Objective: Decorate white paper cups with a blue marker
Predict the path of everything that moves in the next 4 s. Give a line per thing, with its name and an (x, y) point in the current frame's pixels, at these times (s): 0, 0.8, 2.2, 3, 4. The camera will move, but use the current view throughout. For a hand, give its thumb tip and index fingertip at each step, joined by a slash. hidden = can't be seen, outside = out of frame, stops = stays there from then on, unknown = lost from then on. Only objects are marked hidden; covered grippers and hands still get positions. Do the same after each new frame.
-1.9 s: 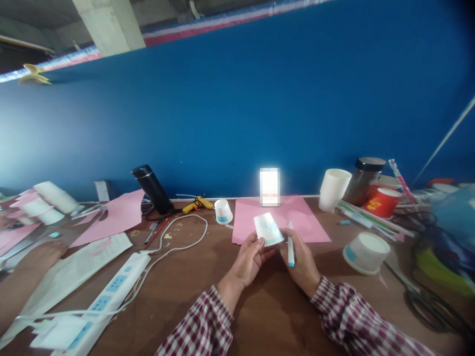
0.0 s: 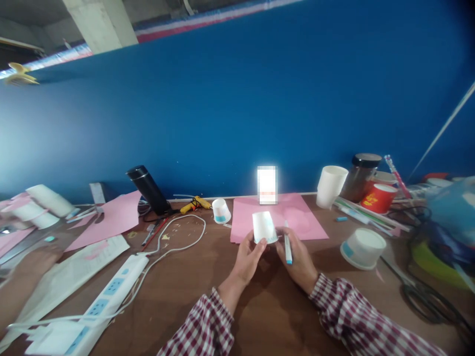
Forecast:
white paper cup: (264, 227) (266, 231) (268, 236) (269, 238) (267, 233)
left hand: (266, 238)/(267, 230) (273, 243)/(266, 232) (272, 249)/(266, 231) unknown

